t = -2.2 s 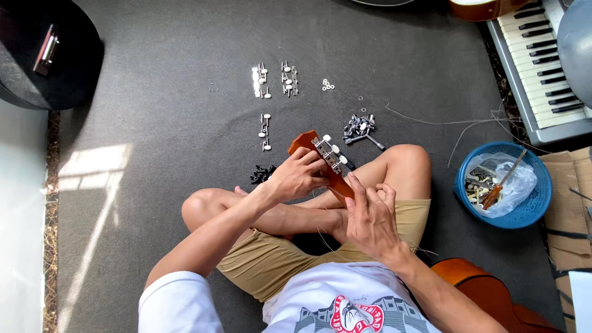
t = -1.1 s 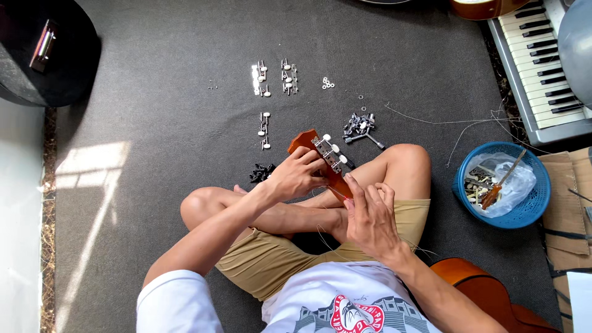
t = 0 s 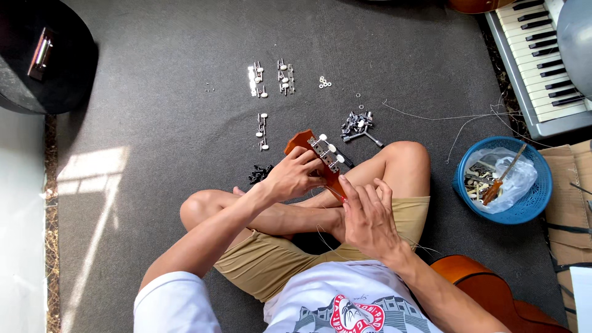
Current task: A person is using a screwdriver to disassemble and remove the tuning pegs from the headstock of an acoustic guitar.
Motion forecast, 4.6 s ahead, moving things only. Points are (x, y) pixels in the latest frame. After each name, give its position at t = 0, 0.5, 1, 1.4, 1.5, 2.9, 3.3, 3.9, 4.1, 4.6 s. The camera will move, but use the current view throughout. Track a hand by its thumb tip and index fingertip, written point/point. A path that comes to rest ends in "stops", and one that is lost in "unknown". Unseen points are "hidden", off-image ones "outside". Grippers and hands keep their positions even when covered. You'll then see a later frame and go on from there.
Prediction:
reddish-brown acoustic guitar: (435, 273) (399, 256) (392, 255) (391, 255) (398, 257) (397, 250) stops
small red-handled screwdriver: (345, 201) (372, 184) (367, 185) (364, 188) (372, 185) (408, 147) stops
left hand: (328, 185)/(325, 180) (329, 183)/(327, 180) (329, 177)/(324, 175) (331, 172)/(327, 170) (314, 164)/(316, 161) (244, 119)/(241, 121) (248, 131)/(242, 130) (247, 128)/(244, 128) stops
right hand: (347, 202)/(343, 175) (385, 188)/(375, 174) (375, 191)/(366, 185) (373, 193)/(364, 189) (379, 187)/(371, 184) (405, 146)/(408, 149) stops

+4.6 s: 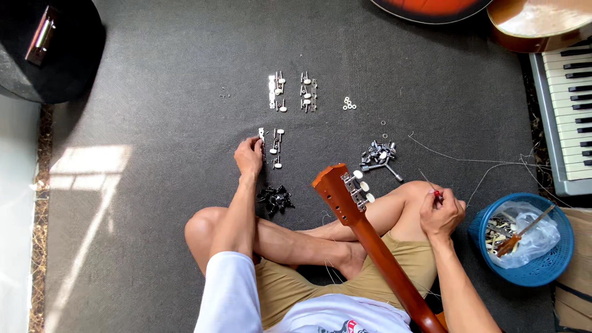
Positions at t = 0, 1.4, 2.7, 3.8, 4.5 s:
small red-handled screwdriver: (437, 193) (450, 190) (445, 183) hidden hidden
metal tuner mounting plate: (262, 140) (272, 152) stops
left hand: (260, 140)/(258, 138) (266, 151)/(266, 149) (290, 200)/(289, 197) (330, 249)/(324, 242) (324, 237)/(320, 237)
right hand: (433, 192)/(435, 196) (447, 196)/(452, 186) (463, 189)/(454, 188) (345, 201)/(355, 178) (349, 196)/(353, 181)

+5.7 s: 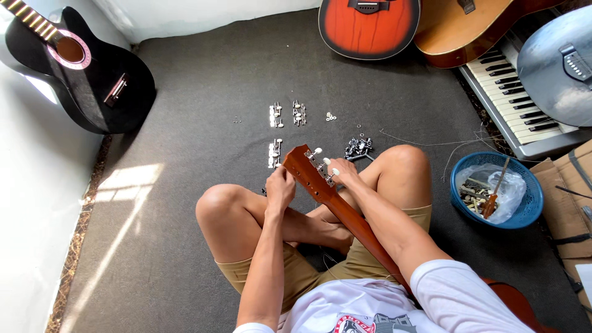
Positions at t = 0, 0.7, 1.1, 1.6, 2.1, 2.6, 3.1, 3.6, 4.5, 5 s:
reddish-brown acoustic guitar: (388, 265) (391, 238) (383, 230) (381, 230) (382, 231) (380, 230) (378, 228) (378, 228) (378, 230) (377, 225)
black-handled screwdriver: hidden (368, 153) (348, 137) (338, 137) (335, 132) (333, 130) (331, 133) (323, 126) (311, 124) (310, 112)
left hand: (291, 172)/(296, 176) (321, 152)/(317, 152) (319, 150)/(316, 151) (319, 152)/(317, 151) (320, 155)/(317, 154) (319, 154)/(317, 154) (318, 153)/(317, 152) (319, 151)/(317, 151) (319, 155)/(318, 156) (317, 147)/(316, 150)
right hand: (333, 169)/(333, 174) (340, 158)/(339, 160) (347, 143)/(342, 136) (336, 142)/(332, 138) (335, 135)/(330, 133) (334, 131)/(330, 130) (331, 134)/(327, 134) (315, 128)/(322, 132) (331, 114)/(330, 142) (323, 104)/(320, 125)

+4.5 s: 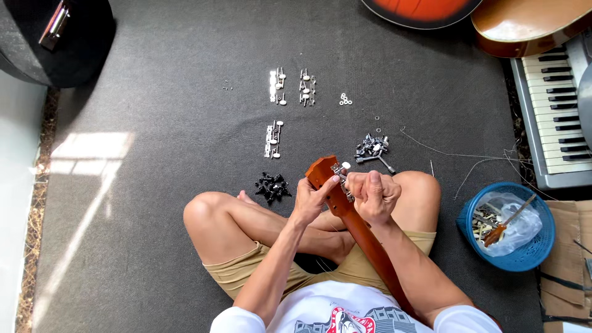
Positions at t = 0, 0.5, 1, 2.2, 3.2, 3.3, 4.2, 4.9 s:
black-handled screwdriver: (347, 180) (355, 180) (357, 186) (359, 184) (355, 186) stops
left hand: (337, 180)/(335, 178) (339, 177)/(336, 177) (334, 182)/(328, 181) (348, 178)/(344, 166) stops
right hand: (377, 171)/(366, 202) (375, 170)/(360, 188) (357, 189)/(360, 181) (366, 189)/(362, 175) (357, 191)/(358, 176) (359, 188)/(358, 176) (361, 192)/(358, 170) (362, 192)/(361, 166)

